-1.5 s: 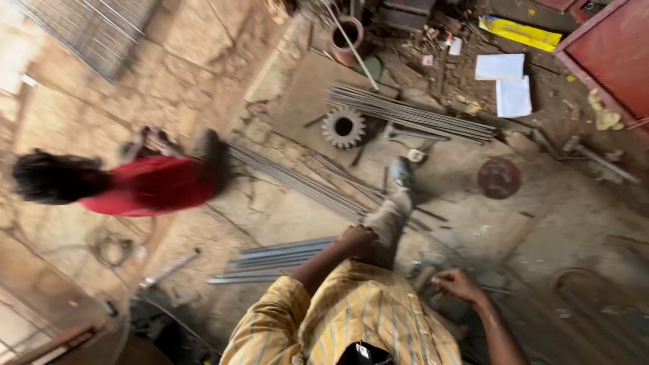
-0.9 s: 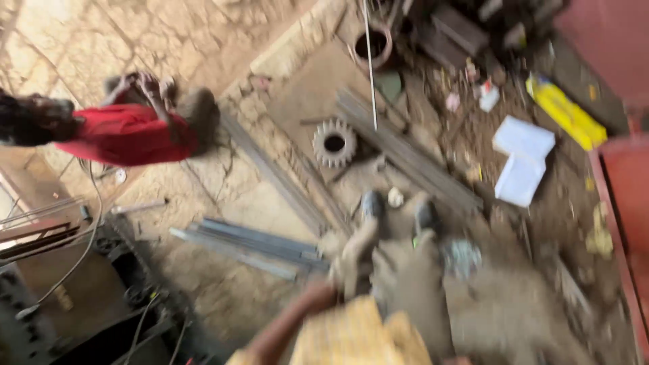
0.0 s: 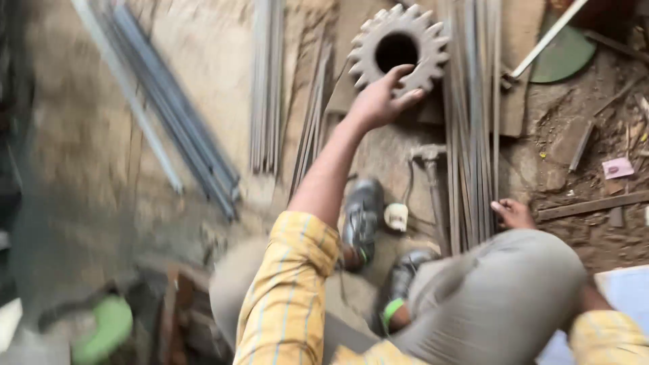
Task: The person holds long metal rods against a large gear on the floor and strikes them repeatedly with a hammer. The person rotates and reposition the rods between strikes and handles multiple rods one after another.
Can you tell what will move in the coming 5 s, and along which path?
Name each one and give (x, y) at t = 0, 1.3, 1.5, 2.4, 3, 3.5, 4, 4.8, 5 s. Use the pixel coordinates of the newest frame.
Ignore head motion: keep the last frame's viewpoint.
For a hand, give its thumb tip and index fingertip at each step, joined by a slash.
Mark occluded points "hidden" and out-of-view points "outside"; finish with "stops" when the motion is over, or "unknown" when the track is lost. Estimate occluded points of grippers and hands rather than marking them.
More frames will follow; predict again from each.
long square steel rod: (550, 38) (550, 38) outside (444, 113) (424, 111) (411, 78) (404, 80) (414, 76) (416, 83)
metal-handled hammer: (435, 193) (435, 193) (435, 193) (435, 193) (435, 193) (435, 193) (442, 185) (440, 181) (456, 114)
left hand: (422, 96)/(410, 64) (426, 116)/(402, 63) (394, 125)/(369, 78) (460, 180)/(456, 178) (438, 164)/(488, 161) (432, 144)/(475, 181) (407, 133)/(438, 161) (382, 183)/(389, 189) (384, 184)/(390, 189)
right hand: (488, 197)/(487, 201) (559, 32)/(557, 28) (560, 10)/(548, 13) (467, 180)/(439, 180) (520, 186)/(500, 188) (421, 228)/(424, 225) (445, 235)/(447, 236) (436, 217)/(438, 226) (451, 170)/(451, 173)

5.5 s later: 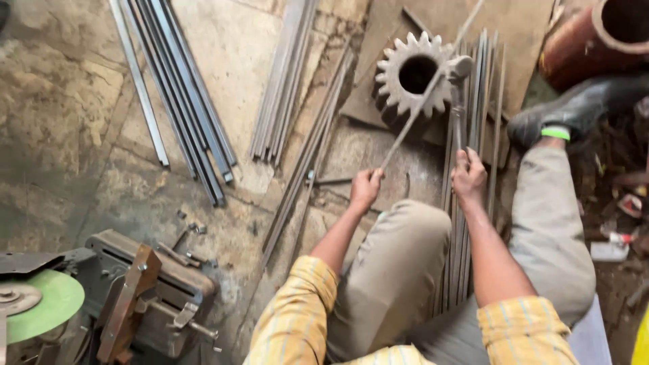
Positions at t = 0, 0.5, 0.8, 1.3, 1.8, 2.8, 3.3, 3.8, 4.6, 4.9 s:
long square steel rod: (432, 84) (528, 75) (577, 77) (540, 78) (430, 82) (540, 77) (576, 76) (525, 83) (438, 75) (439, 67)
metal-handled hammer: (459, 112) (455, 122) (452, 127) (457, 109) (488, 105) (458, 122) (462, 123) (459, 119) (469, 99) (463, 131)
left hand: (379, 171)/(381, 176) (527, 141)/(556, 133) (582, 135)/(611, 161) (521, 102)/(558, 118) (378, 163)/(380, 173) (544, 162)/(584, 156) (578, 139)/(603, 180) (507, 133)/(550, 165) (389, 159)/(385, 162) (388, 162)/(381, 171)
right hand: (457, 153)/(456, 156) (459, 169)/(452, 179) (460, 169)/(453, 183) (462, 165)/(454, 183) (487, 157)/(470, 175) (466, 163)/(463, 175) (465, 167)/(460, 181) (465, 163)/(454, 185) (470, 143)/(467, 156) (463, 179)/(460, 197)

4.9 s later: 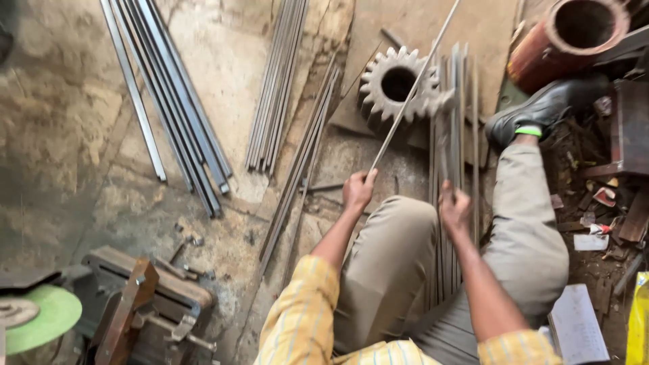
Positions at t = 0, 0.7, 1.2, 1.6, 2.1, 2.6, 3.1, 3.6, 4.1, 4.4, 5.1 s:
long square steel rod: (416, 84) hidden (331, 207) (325, 198) (327, 206) (321, 221) (322, 236) (287, 207) (261, 226) (268, 112) (332, 68)
metal-handled hammer: (443, 142) (440, 210) (432, 205) (426, 195) (484, 152) (430, 127) (422, 136) (426, 201) (413, 200) (416, 195) (420, 177)
left hand: (376, 170)/(370, 180) (323, 110)/(363, 107) (300, 183)/(329, 183) (331, 180)/(345, 184) (326, 206)/(319, 210) (324, 210)/(318, 215) (322, 217)/(323, 234) (297, 220)/(298, 217) (278, 243)/(276, 245) (280, 171)/(269, 165) (320, 120)/(308, 101)
right hand: (446, 184)/(445, 202) (429, 220)/(433, 237) (425, 223)/(430, 239) (428, 222)/(428, 235) (472, 197)/(464, 208) (438, 153)/(439, 168) (434, 160)/(439, 172) (435, 219)/(444, 234) (428, 219)/(433, 232) (433, 218)/(435, 229) (423, 243)/(421, 243)

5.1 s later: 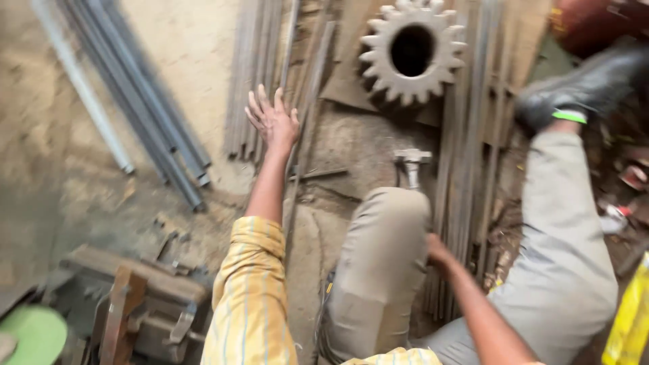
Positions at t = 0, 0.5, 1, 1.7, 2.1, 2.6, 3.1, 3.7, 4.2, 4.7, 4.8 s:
long rusty square steel rod: (496, 152) (503, 139) (503, 131) (513, 126) (487, 89) (485, 143) (506, 132) (574, 102) (590, 96) (529, 109) (540, 118)
metal-handled hammer: (414, 177) (403, 237) stops
left hand: (297, 111)/(281, 89) (432, 121)/(422, 98) (447, 159)/(437, 138) (467, 175)/(449, 155) (455, 185)/(430, 163) (434, 168)/(442, 166) (435, 185)/(455, 173) (465, 189)/(492, 145) (464, 177)/(496, 136) (424, 189)/(456, 148) (433, 185)/(463, 146)
right hand: (417, 239)/(414, 238) (485, 209)/(486, 210) (478, 214)/(478, 215) (477, 196)/(477, 196) (448, 141)/(451, 124) (441, 180)/(436, 167) (409, 204)/(408, 191) (482, 166)/(490, 158) (583, 60)/(598, 44) (519, 64)/(537, 49) (503, 70)/(521, 56)

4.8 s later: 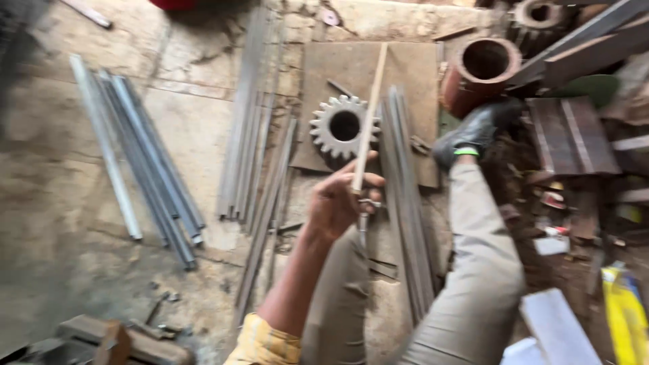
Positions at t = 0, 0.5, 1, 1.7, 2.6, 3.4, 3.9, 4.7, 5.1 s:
long rusty square steel rod: (372, 112) (382, 96) (409, 84) (375, 113) (372, 112) (357, 134) (399, 95) (371, 118) (346, 168)
metal-handled hammer: (363, 228) (364, 216) (364, 209) (371, 219) (326, 119) (356, 154) (364, 142) (343, 111) (330, 138)
left hand: (346, 172)/(369, 150) (374, 152)/(398, 131) (432, 127)/(448, 145) (362, 144)/(395, 156) (341, 185)/(343, 193) (338, 192)/(346, 203) (399, 103)/(421, 116) (327, 201)/(326, 201) (313, 225)/(311, 225)
right hand: (425, 116)/(438, 106) (390, 189)/(402, 175) (365, 257)/(373, 250) (370, 251)/(372, 252) (397, 166)/(401, 160) (402, 194)/(403, 202) (399, 207)/(403, 204) (429, 177)/(422, 189) (400, 172)/(406, 188)

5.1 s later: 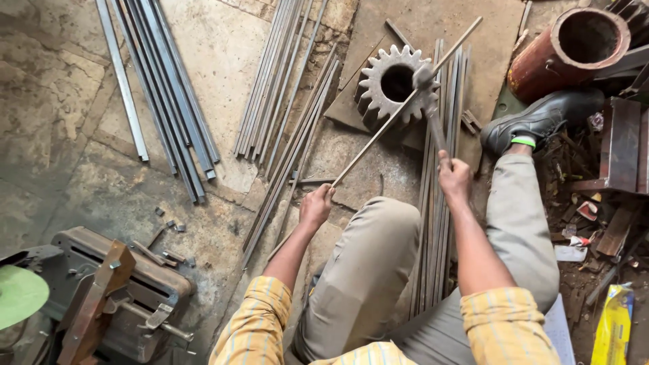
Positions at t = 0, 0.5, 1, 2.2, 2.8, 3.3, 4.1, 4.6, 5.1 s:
long rusty square steel rod: (380, 134) (351, 164) (333, 195) outside (456, 118) (475, 148) (499, 111) (383, 141) (383, 137)
metal-handled hammer: (433, 114) (441, 105) (505, 54) (418, 189) (415, 190) (409, 176) (410, 182) (434, 168) (465, 78)
left hand: (333, 189)/(330, 188) (300, 228)/(298, 225) (294, 248)/(291, 263) outside (457, 162)/(445, 144) (472, 216)/(492, 201) (512, 166)/(537, 186) (361, 193)/(360, 202) (354, 193)/(359, 201)
right hand: (443, 151)/(443, 169) (448, 143)/(450, 162) (494, 115)/(472, 132) (420, 214)/(424, 231) (417, 215)/(419, 229) (419, 216)/(416, 220) (421, 217)/(423, 222) (441, 204)/(436, 223) (450, 134)/(443, 143)

